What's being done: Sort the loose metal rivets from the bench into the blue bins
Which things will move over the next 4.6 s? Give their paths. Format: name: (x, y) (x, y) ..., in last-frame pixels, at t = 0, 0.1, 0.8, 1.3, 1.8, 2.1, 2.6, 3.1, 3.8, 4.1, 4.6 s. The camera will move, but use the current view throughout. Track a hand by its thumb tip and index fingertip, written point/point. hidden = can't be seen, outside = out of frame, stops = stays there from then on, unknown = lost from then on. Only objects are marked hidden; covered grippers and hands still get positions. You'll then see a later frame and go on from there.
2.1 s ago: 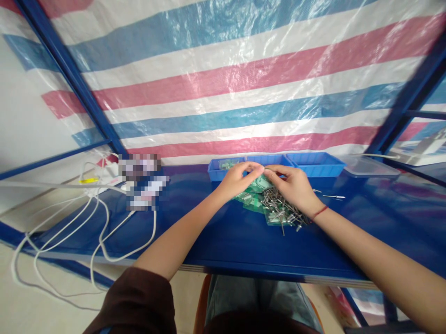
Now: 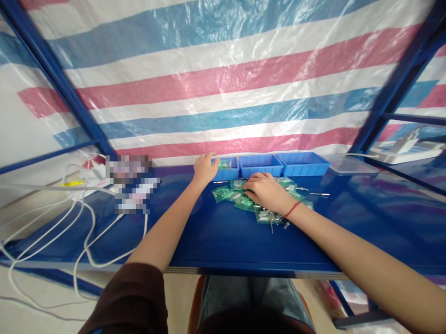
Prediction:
small green plastic packet: hidden (245, 188) (253, 172) (260, 168) (226, 155) (224, 165) hidden hidden hidden hidden hidden
small green plastic packet: hidden hidden hidden hidden hidden (244, 197) (243, 189) (253, 172) (252, 168) (240, 160) (221, 165)
left hand: (218, 160)/(217, 156) (225, 160)/(227, 160) (252, 172)/(254, 172) (249, 163)/(249, 174) (224, 152)/(222, 151) (223, 160)/(215, 154) (243, 167)/(244, 169) (255, 174)/(253, 168) (245, 160)/(252, 176) (236, 157)/(234, 167) (221, 162)/(218, 156)
right hand: (247, 192)/(245, 194) (247, 188)/(248, 193) (263, 160)/(257, 176) (261, 169)/(263, 167) (239, 198)/(234, 186) (237, 202)/(235, 198) (248, 192)/(244, 192) (261, 166)/(264, 164) (261, 172)/(254, 170) (254, 181)/(247, 171) (245, 199)/(249, 204)

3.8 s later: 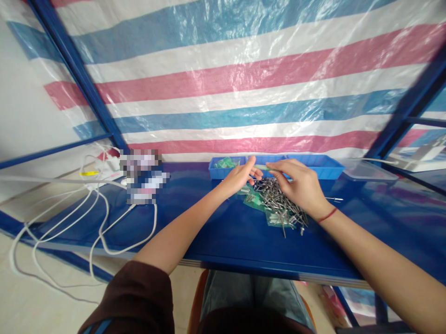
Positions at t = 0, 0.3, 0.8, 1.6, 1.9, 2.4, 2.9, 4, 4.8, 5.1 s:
small green plastic packet: (263, 167) (251, 158) (230, 162) hidden hidden hidden hidden hidden hidden hidden
small green plastic packet: (254, 201) (254, 201) (254, 196) (265, 173) (274, 164) (250, 160) (235, 163) hidden hidden hidden
small green plastic packet: hidden hidden (242, 189) (242, 189) (242, 189) (242, 189) (223, 189) (265, 169) (271, 159) (260, 164)
left hand: (257, 159)/(262, 175) (247, 156)/(244, 165) (231, 160)/(228, 153) (258, 173)/(266, 169) (253, 165)/(260, 165) (251, 158)/(251, 162) (232, 160)/(230, 164) (262, 169)/(264, 168) (250, 156)/(258, 166) (260, 162)/(257, 172)
right hand: (273, 172)/(265, 169) (265, 180)/(258, 169) (255, 198)/(258, 203) (274, 162)/(270, 176) (274, 167)/(276, 170) (270, 175)/(263, 167) (217, 211)/(215, 197) (260, 174)/(265, 166) (274, 165)/(277, 162) (273, 168)/(270, 166)

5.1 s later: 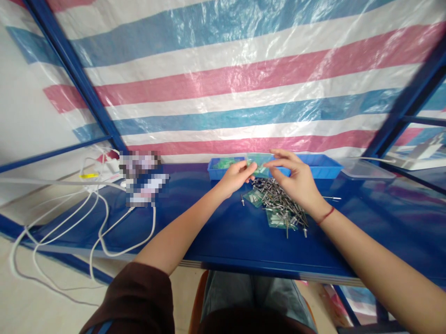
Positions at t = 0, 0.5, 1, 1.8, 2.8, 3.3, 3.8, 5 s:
small green plastic packet: (258, 164) (229, 159) hidden hidden hidden hidden hidden hidden
small green plastic packet: (255, 198) (255, 195) (251, 197) (255, 166) (235, 151) (236, 164) hidden hidden
small green plastic packet: (278, 220) (278, 220) (278, 220) (278, 220) (278, 220) (278, 220) (279, 217) (250, 181)
left hand: (258, 162)/(256, 172) (228, 158)/(223, 152) (246, 164)/(246, 164) (256, 168)/(254, 168) (236, 149)/(238, 155) (231, 161)/(235, 159) (263, 180)/(263, 182) (244, 175)/(245, 179)
right hand: (271, 168)/(268, 166) (256, 195)/(252, 191) (256, 198)/(247, 197) (270, 161)/(267, 172) (272, 168)/(263, 162) (280, 168)/(272, 168) (285, 228)/(276, 210) (251, 193)/(260, 192)

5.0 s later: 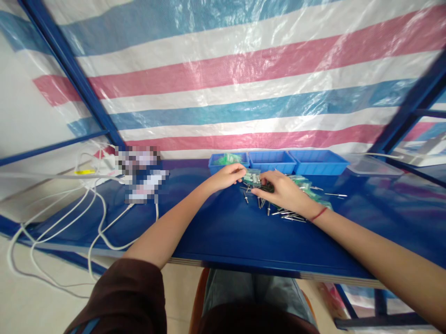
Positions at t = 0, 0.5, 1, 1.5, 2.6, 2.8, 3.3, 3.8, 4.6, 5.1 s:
small green plastic packet: (252, 178) (262, 177) (272, 171) (248, 150) hidden hidden hidden hidden hidden hidden
small green plastic packet: hidden hidden hidden hidden (295, 177) (300, 168) (261, 170) (277, 163) (273, 172) (242, 145)
left hand: (246, 172)/(247, 176) (262, 172)/(261, 176) (260, 178)/(271, 175) (221, 155)/(225, 149) (283, 209)/(288, 193) (283, 201)/(285, 182) (261, 171)/(260, 173) (264, 167)/(265, 173) (276, 181)/(274, 168) (239, 148)/(237, 143)
right hand: (253, 190)/(263, 189) (274, 175)/(266, 169) (273, 171)/(275, 165) (255, 147)/(253, 145) (293, 176)/(301, 177) (301, 168)/(303, 165) (278, 167)/(280, 175) (279, 170)/(280, 174) (277, 166)/(277, 161) (283, 173)/(283, 169)

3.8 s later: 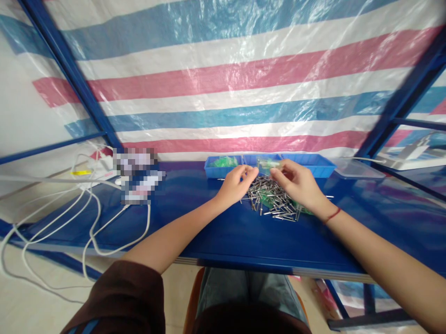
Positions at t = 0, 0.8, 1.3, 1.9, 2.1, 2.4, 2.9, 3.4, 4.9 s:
small green plastic packet: (268, 166) (265, 174) (237, 149) (233, 161) hidden hidden hidden hidden hidden
small green plastic packet: hidden hidden hidden hidden (289, 185) (290, 177) (269, 168) (263, 167) (231, 162)
left hand: (256, 169)/(258, 175) (267, 183)/(265, 170) (233, 151)/(232, 146) (237, 159)/(237, 155) (277, 193)/(279, 182) (286, 213)/(290, 199) (259, 158)/(273, 174) (262, 164)/(263, 164) (229, 161)/(225, 161)
right hand: (270, 172)/(271, 176) (268, 169)/(268, 164) (274, 175)/(274, 171) (286, 190)/(283, 187) (288, 188)/(283, 182) (292, 178)/(286, 164) (277, 175)/(269, 171) (275, 173)/(273, 165) (287, 202)/(281, 191)

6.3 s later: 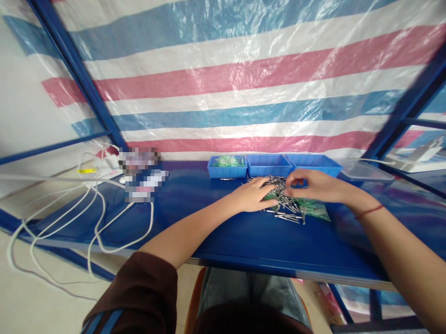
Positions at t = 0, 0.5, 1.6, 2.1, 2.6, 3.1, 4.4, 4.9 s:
small green plastic packet: (307, 203) hidden (303, 198) (303, 182) (284, 172) (286, 171) (232, 161) (234, 161)
small green plastic packet: (318, 212) (318, 212) (318, 212) (318, 212) (318, 212) (318, 212) (311, 201) (309, 198)
left hand: (277, 204)/(279, 189) (274, 197)/(278, 188) (295, 226)/(302, 211) (295, 223)/(298, 207) (282, 178)/(280, 177) (270, 175)/(279, 170) (227, 159)/(221, 162) (225, 159)/(224, 156)
right hand: (283, 195)/(284, 191) (284, 206)/(276, 198) (303, 209)/(310, 207) (305, 183)/(316, 186) (288, 175)/(294, 181) (284, 173)/(289, 175) (307, 207)/(303, 197) (312, 202)/(311, 200)

